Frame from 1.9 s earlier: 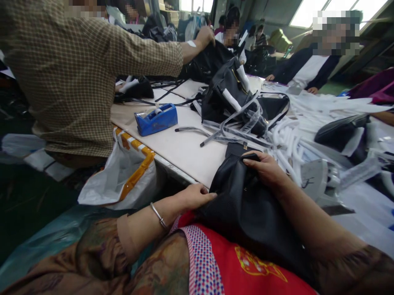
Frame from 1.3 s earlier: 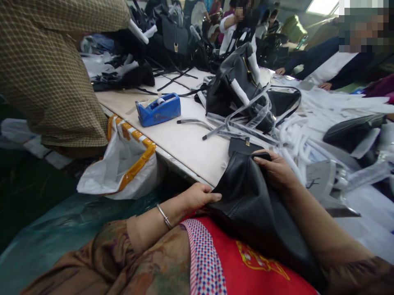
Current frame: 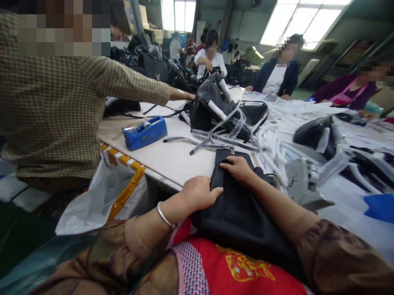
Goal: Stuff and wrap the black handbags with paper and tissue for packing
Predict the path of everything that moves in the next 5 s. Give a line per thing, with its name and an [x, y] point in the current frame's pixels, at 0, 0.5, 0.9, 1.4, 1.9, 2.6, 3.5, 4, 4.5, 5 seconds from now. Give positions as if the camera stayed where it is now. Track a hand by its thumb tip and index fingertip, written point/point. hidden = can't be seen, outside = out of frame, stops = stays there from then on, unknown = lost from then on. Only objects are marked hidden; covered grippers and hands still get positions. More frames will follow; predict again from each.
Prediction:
black handbag with gold clasp: [243, 209] [242, 207] [242, 205] [253, 208] [259, 209] [263, 210] [269, 213] [267, 212] [266, 209] [259, 207]
left hand: [222, 190]/[209, 190] [226, 169]/[218, 170] [225, 168]/[219, 167] [268, 176]/[246, 172] [284, 174]/[268, 174] [292, 171]/[291, 170] [292, 171]/[290, 167] [285, 173]/[277, 170] [283, 175]/[278, 175] [278, 179]/[274, 178]
right hand: [221, 165]/[223, 168] [263, 170]/[261, 164] [274, 211]/[281, 193] [278, 224]/[280, 210] [278, 213]/[281, 201] [272, 188]/[274, 194] [286, 187]/[287, 189] [285, 189]/[279, 185] [286, 198]/[278, 192] [283, 201]/[276, 205]

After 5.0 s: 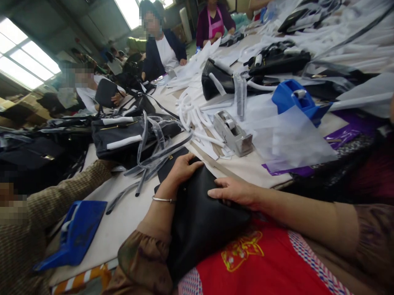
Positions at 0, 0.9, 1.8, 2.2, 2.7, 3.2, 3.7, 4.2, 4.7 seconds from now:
black handbag with gold clasp: [200, 215] [201, 216] [200, 216] [194, 223] [191, 219] [192, 219] [194, 223] [194, 220] [193, 215]
left hand: [203, 163]/[203, 163] [201, 163]/[197, 166] [198, 167]/[199, 166] [212, 210]/[197, 175] [209, 204]/[194, 175] [187, 224]/[172, 194] [184, 220]/[170, 198] [190, 214]/[174, 190] [196, 205]/[191, 181]
right hand: [208, 194]/[212, 196] [233, 213]/[231, 212] [227, 212]/[237, 213] [223, 215]/[234, 213] [208, 204]/[200, 189] [196, 219]/[180, 193] [195, 219]/[182, 193] [195, 219]/[181, 193] [193, 214]/[181, 188]

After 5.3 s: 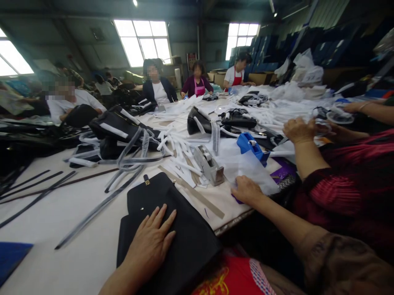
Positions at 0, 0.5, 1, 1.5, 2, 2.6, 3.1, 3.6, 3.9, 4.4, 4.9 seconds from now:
black handbag with gold clasp: [169, 242] [170, 243] [181, 256] [180, 256] [178, 262] [176, 257] [165, 264] [163, 258] stops
white tissue sheet: [249, 170] [231, 160] [145, 201] [147, 208] [143, 205] [140, 214] [151, 222] [152, 219] [153, 219] [158, 207] [159, 206]
left hand: [172, 231]/[175, 213] [172, 233]/[175, 213] [171, 243]/[171, 219] [166, 246]/[161, 237] [159, 245]/[159, 226] [159, 243]/[149, 227] outside [160, 199]/[157, 193] [156, 222]/[149, 203] [165, 222]/[158, 201] [166, 218]/[160, 198]
right hand: [234, 188]/[236, 184] [230, 166]/[230, 171] [155, 220]/[152, 229] [150, 224]/[153, 225] [162, 225]/[161, 226] unknown

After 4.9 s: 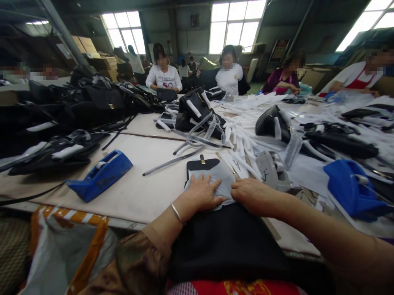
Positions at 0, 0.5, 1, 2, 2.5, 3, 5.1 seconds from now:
white tissue sheet: [214, 184] [211, 180] [208, 190] [213, 184] [215, 181] [209, 189] [213, 195]
left hand: [227, 199]/[221, 180] [226, 200]/[220, 178] [203, 204]/[190, 186] unknown
right hand: [241, 199]/[239, 203] [204, 190]/[204, 181] [208, 197]/[205, 181] unknown

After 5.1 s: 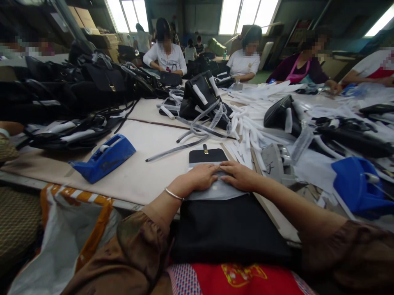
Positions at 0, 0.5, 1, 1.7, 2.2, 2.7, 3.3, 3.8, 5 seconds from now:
white tissue sheet: [215, 184] [215, 179] [215, 181] [215, 185] [222, 182] [222, 184] [219, 188] [208, 191] [201, 196]
right hand: [222, 179]/[216, 171] [227, 189]/[214, 183] [227, 194]/[223, 197] [218, 185]/[216, 180] [221, 162]/[228, 162] [206, 156]/[210, 148] [217, 171]/[216, 173] [214, 182]/[218, 188] [217, 202]/[212, 199]

